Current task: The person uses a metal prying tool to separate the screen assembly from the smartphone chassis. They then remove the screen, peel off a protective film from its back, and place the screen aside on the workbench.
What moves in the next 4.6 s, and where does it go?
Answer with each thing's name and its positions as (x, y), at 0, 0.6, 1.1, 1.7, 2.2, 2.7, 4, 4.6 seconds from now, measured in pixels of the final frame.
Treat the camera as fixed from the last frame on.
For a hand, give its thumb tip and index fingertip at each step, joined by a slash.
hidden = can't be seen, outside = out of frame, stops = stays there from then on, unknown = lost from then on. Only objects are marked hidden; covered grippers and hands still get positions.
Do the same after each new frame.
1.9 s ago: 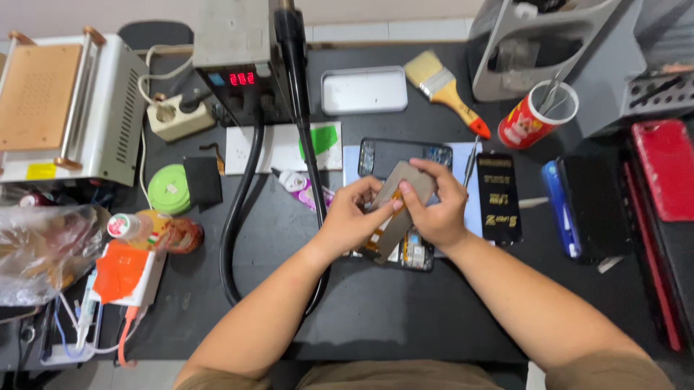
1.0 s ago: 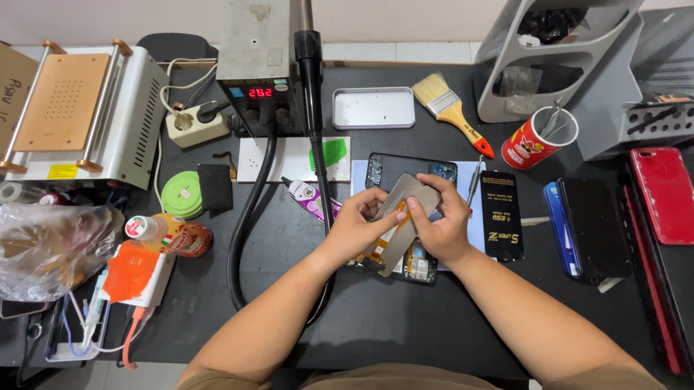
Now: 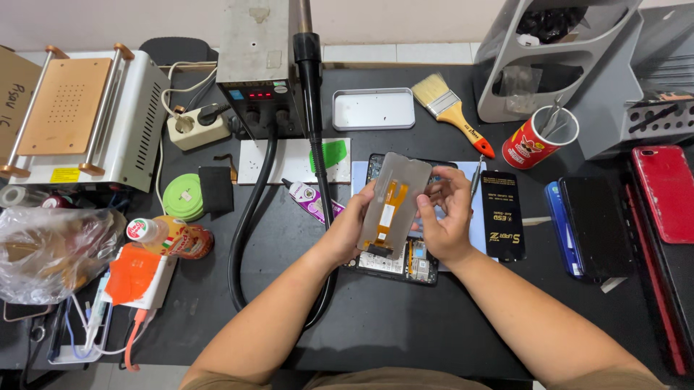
phone screen assembly with orange flex cable: (394, 206) (384, 187) (393, 181) (397, 179) (416, 204) (495, 180) (478, 181) (422, 184)
smartphone chassis with battery: (390, 258) (390, 258) (390, 258) (390, 258) (390, 258) (397, 259) (382, 193) (346, 182)
left hand: (372, 192)/(400, 174) (385, 200)/(390, 169) (377, 190)/(377, 175) (379, 195)/(381, 181) (402, 219)/(395, 199) (395, 281)/(410, 234) (375, 188)/(383, 174) (320, 167)/(367, 160)
right hand: (419, 198)/(437, 169) (407, 213)/(422, 179) (415, 199)/(419, 189) (406, 205)/(428, 167) (442, 200)/(457, 157) (500, 200)/(485, 169) (479, 199)/(478, 177) (425, 218)/(432, 163)

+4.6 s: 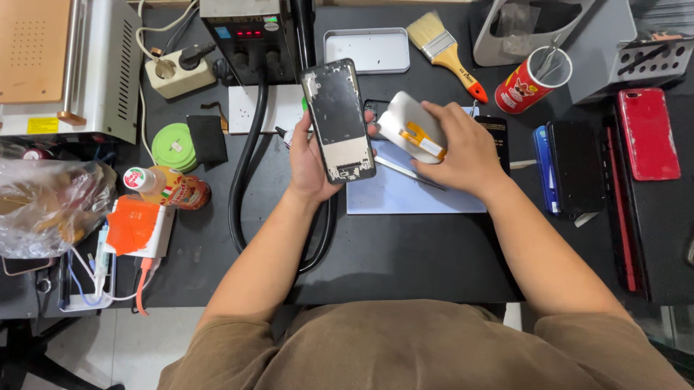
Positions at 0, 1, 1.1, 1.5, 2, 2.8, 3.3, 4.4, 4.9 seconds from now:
phone screen assembly with orange flex cable: (414, 128) (391, 173) (391, 173) (386, 170) (403, 143) (395, 166) (391, 168) (403, 169) (403, 169)
smartphone chassis with battery: (338, 121) (304, 113) (306, 113) (304, 113) (307, 113) (316, 112) (324, 112) (379, 118) (379, 109)
thin flat metal prying tool: (408, 172) (408, 172) (408, 172) (408, 172) (408, 172) (391, 195) stops
left hand: (308, 110)/(358, 102) (266, 106)/(320, 88) (268, 107)/(319, 88) (268, 107)/(317, 88) (270, 107)/(321, 87) (280, 108)/(329, 89) (288, 105)/(335, 87) (366, 142)/(359, 95) (364, 133)/(354, 101)
right hand: (416, 164)/(425, 104) (401, 198)/(395, 168) (400, 199)/(395, 168) (386, 194)/(380, 156) (404, 168)/(402, 135) (395, 188)/(392, 162) (392, 192)/(389, 166) (390, 167)/(407, 149) (397, 162)/(417, 129)

